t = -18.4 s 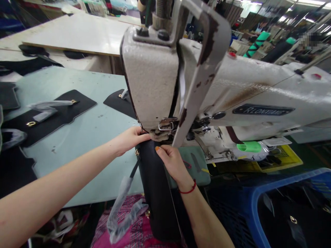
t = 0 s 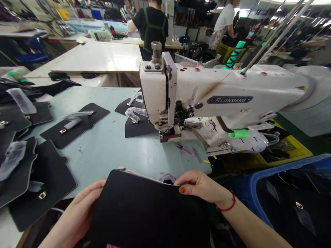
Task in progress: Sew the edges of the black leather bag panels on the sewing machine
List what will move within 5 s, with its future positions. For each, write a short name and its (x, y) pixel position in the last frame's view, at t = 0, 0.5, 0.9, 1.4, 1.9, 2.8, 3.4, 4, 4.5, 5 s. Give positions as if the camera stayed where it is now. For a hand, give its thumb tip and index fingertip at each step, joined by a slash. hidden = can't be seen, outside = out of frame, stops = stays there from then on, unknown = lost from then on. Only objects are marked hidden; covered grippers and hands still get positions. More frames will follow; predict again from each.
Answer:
black leather panel with wrapped handle: (150, 210) (149, 200) (145, 202) (137, 202) (129, 200) (131, 196) stops
left hand: (111, 186)/(114, 183) (117, 192)/(110, 195) unknown
right hand: (179, 190)/(174, 193) (174, 189)/(167, 192) (161, 191)/(153, 191) (150, 191)/(140, 189) (141, 191)/(133, 188) (141, 189)/(139, 192) (135, 189)/(127, 186) (138, 184)/(130, 187) (130, 188)/(121, 189) (133, 190)/(120, 189)

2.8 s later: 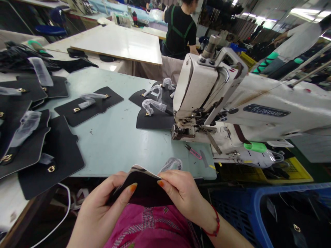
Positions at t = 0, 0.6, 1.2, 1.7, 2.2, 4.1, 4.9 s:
black leather panel with wrapped handle: (146, 188) (147, 187) (149, 186) (150, 187) (150, 187) (136, 179) (164, 132)
left hand: (132, 188)/(132, 186) (140, 187)/(142, 192) (140, 186)/(143, 189) (144, 190)/(148, 193) (145, 192)/(147, 194) unknown
right hand: (159, 183)/(154, 186) (156, 183)/(146, 178) (158, 179)/(149, 180) (151, 181)/(143, 180) (153, 183)/(142, 181) (152, 194)/(144, 201) (175, 135)/(171, 147)

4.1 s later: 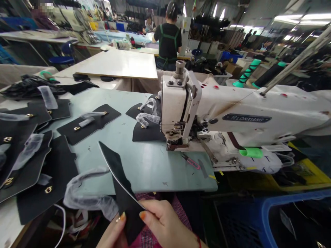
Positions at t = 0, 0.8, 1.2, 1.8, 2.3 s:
black leather panel with wrapped handle: (126, 196) (157, 144) (157, 145) (154, 143) (153, 141)
right hand: (142, 213)/(134, 221) (168, 146)/(164, 158) (167, 146)/(165, 157) (165, 147)/(161, 159) (165, 145)/(159, 155)

